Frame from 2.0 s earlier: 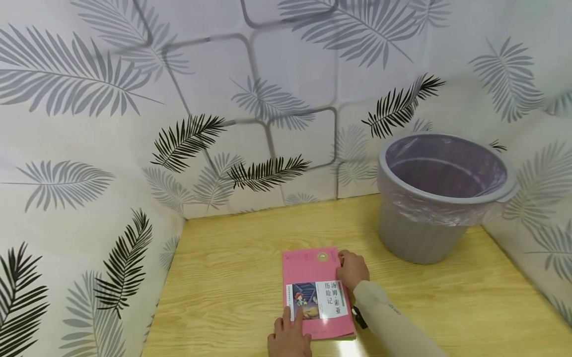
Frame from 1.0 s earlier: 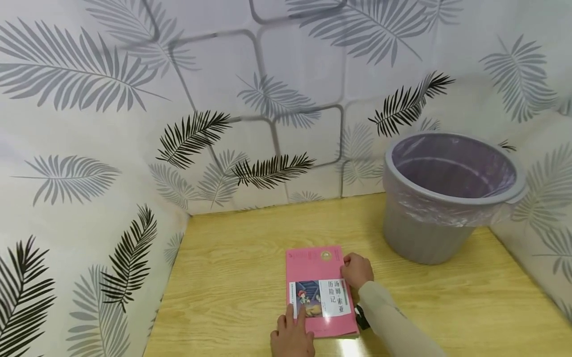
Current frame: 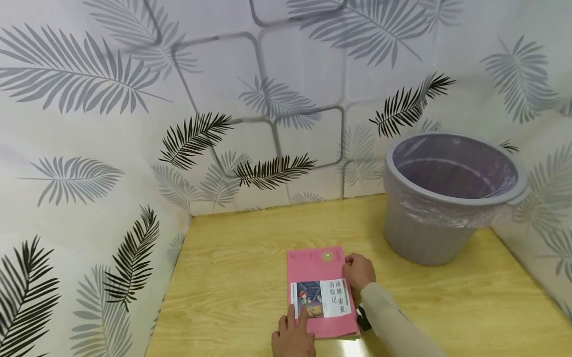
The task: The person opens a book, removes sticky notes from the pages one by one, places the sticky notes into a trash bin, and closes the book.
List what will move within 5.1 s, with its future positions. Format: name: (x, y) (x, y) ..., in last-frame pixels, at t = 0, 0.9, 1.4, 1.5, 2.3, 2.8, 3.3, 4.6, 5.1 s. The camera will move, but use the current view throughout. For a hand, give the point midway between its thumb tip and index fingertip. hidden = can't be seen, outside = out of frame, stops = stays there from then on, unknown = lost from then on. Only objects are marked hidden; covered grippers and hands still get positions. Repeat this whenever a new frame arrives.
left hand: (309, 309) (309, 307) (309, 308) (309, 308) (309, 309) (308, 308) (306, 304) (298, 288) (286, 293)
right hand: (342, 256) (342, 256) (342, 256) (342, 256) (336, 257) (335, 276) (329, 284) (307, 311) (311, 318)

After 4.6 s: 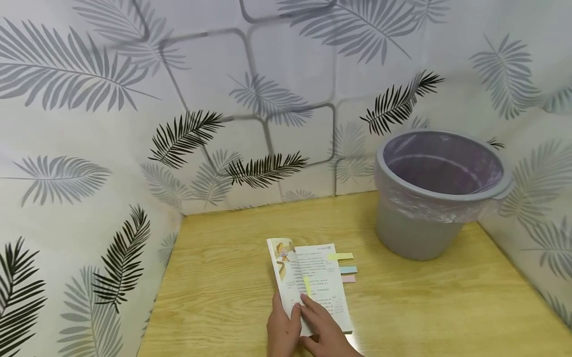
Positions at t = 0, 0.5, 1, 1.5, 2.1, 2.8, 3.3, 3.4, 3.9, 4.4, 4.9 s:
pink paperback book: (308, 289) (305, 289) (298, 290) (293, 289) (291, 289) (291, 290) (289, 290) stops
left hand: (290, 286) (279, 290) (271, 290) (267, 287) (260, 287) (257, 290) (279, 303) (285, 302) (288, 300) stops
right hand: (299, 308) (304, 315) (306, 320) stops

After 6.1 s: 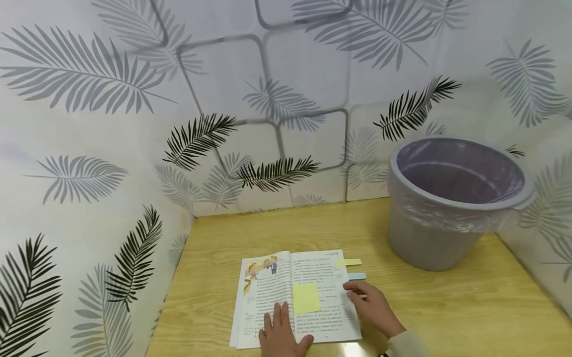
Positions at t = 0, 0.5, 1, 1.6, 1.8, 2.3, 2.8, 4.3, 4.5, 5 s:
right hand: (342, 281) (362, 264) (362, 260) (358, 258) stops

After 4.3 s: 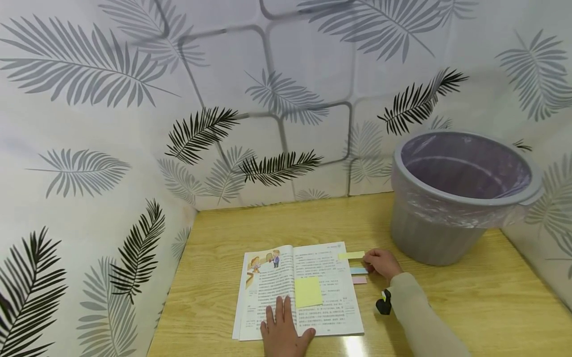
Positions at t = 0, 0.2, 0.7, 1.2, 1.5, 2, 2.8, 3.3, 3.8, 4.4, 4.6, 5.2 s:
narrow yellow sticky note strip: (351, 255) (352, 256) (353, 255) (353, 256) (352, 256) (355, 250) (359, 222) (371, 206) (395, 188) (446, 178) (461, 180) (464, 182)
right hand: (359, 253) (360, 253) (360, 252) (360, 252) (360, 252) (361, 248) (369, 220) (380, 208) (405, 194) (450, 188) (465, 190) (470, 191)

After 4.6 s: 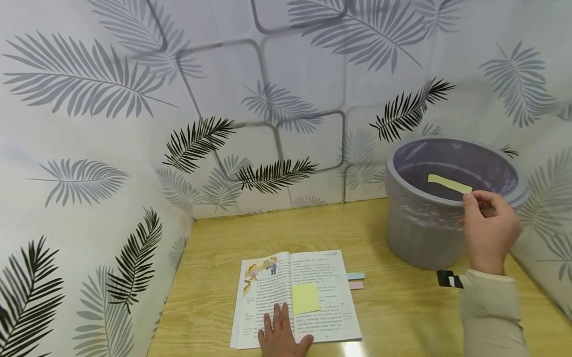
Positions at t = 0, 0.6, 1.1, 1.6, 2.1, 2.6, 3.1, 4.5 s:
narrow yellow sticky note strip: (450, 183) (453, 185) (453, 186) (461, 195) hidden hidden hidden hidden
right hand: (454, 192) (459, 194) (460, 194) (459, 194) (459, 195) (451, 200) (412, 212) (352, 241)

